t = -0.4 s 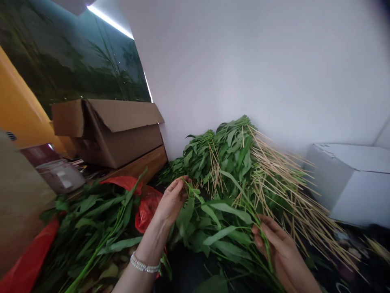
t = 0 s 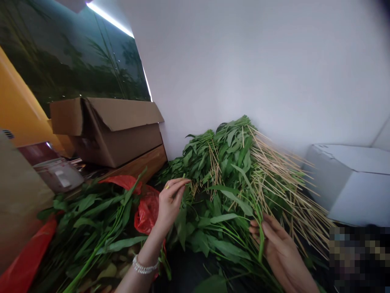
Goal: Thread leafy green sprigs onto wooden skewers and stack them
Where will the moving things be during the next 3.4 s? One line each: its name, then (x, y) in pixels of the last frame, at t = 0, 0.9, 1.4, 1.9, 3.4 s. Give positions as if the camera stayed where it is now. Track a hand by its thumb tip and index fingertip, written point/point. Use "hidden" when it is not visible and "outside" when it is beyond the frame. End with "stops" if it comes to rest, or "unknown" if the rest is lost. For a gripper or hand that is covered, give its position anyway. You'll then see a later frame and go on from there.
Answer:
leafy green sprig: (253, 210) (253, 209) (253, 210) (253, 209) (227, 232)
bunch of green leaves: (182, 213) (175, 211) (174, 209) (174, 209) hidden
left hand: (186, 187)/(189, 183) (176, 188)/(175, 186) (176, 196)/(179, 187) (177, 197)/(181, 188) (234, 223)/(227, 221)
right hand: (262, 222)/(260, 216) (261, 222)/(259, 217) (262, 223)/(259, 217) (261, 223)/(258, 216) (233, 241)/(230, 245)

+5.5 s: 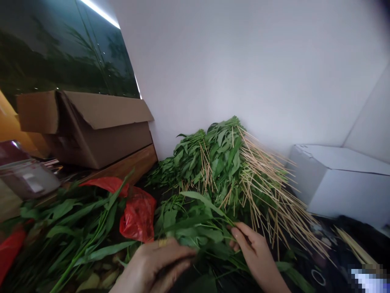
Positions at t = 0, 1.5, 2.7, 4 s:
leafy green sprig: (218, 218) (215, 223) (217, 230) (217, 234)
right hand: (233, 229)/(227, 231) (231, 231)/(225, 238) (227, 237)/(220, 237) (227, 236)/(221, 238)

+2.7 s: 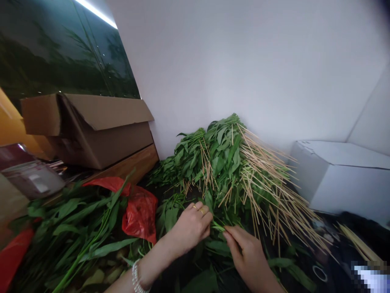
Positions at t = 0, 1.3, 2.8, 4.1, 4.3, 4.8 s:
bunch of green leaves: hidden hidden hidden (193, 202) (209, 222) (205, 233)
left hand: (210, 221)/(210, 226) (209, 233)/(208, 240) (213, 237)/(215, 243) (207, 200)/(206, 204) (219, 226)/(222, 227) (217, 242)/(215, 241)
right hand: (227, 234)/(220, 233) (228, 233)/(221, 235) (228, 237)/(217, 229) (227, 236)/(222, 241) (226, 238)/(223, 246) (228, 241)/(224, 250)

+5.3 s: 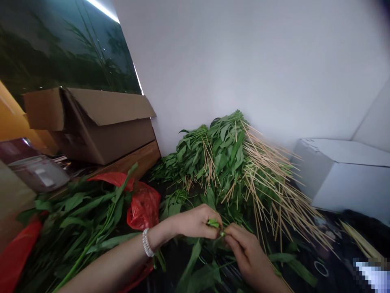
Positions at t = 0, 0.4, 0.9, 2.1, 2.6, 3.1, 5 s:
leafy green sprig: (222, 234) (234, 220) (235, 217) hidden hidden hidden hidden
bunch of green leaves: (204, 240) (182, 204) (181, 212) (170, 222) stops
leafy green sprig: hidden hidden hidden (226, 223) (220, 213) (227, 219) (233, 200)
left hand: (217, 237)/(219, 241) (185, 167)/(186, 169) (190, 191)/(187, 180) unknown
right hand: (228, 235)/(226, 248) (237, 223)/(230, 225) (238, 222)/(228, 216) (250, 237)/(244, 242) (241, 223)/(239, 226) (244, 226)/(243, 233) (250, 220)/(245, 214)

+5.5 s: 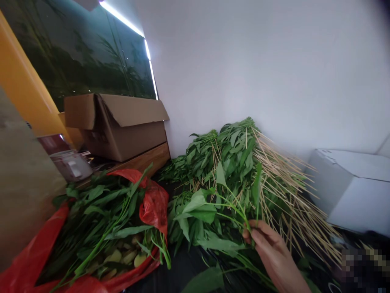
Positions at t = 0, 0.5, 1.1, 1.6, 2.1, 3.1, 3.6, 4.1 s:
leafy green sprig: (230, 208) (224, 212) (227, 225) (224, 227) (228, 219) (231, 223) stops
bunch of green leaves: hidden hidden hidden hidden (183, 212) hidden hidden (193, 232)
right hand: (252, 230)/(245, 226) (246, 232)/(241, 227) (241, 232)/(233, 230) (235, 234)/(231, 234) (244, 226)/(240, 227) (242, 228)/(239, 230) stops

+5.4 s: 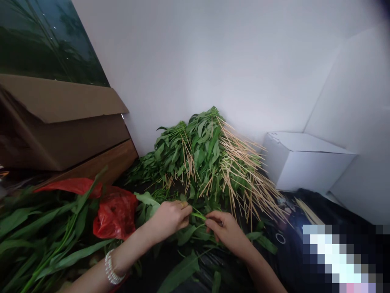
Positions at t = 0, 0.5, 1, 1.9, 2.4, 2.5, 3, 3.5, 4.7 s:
leafy green sprig: (199, 216) (197, 208) (199, 207) (199, 216) (193, 213) (191, 214) (199, 219) (198, 220) hidden
bunch of green leaves: (148, 203) (176, 240) (153, 228) (152, 205) (153, 227) (141, 233) (149, 212) (151, 214) (171, 224)
left hand: (187, 216)/(186, 220) (183, 199)/(184, 205) (165, 181)/(166, 186) (188, 218)/(187, 221) (156, 178)/(159, 184) (159, 180)/(161, 188) (193, 216)/(196, 215) (194, 223)/(191, 227) (186, 189)/(189, 191)
right hand: (205, 220)/(203, 221) (204, 216)/(202, 218) (210, 212)/(207, 216) (206, 219)/(201, 222) (207, 219)/(202, 217) (205, 221)/(201, 219) (205, 221)/(201, 219) (205, 223)/(200, 224) (208, 218)/(207, 216)

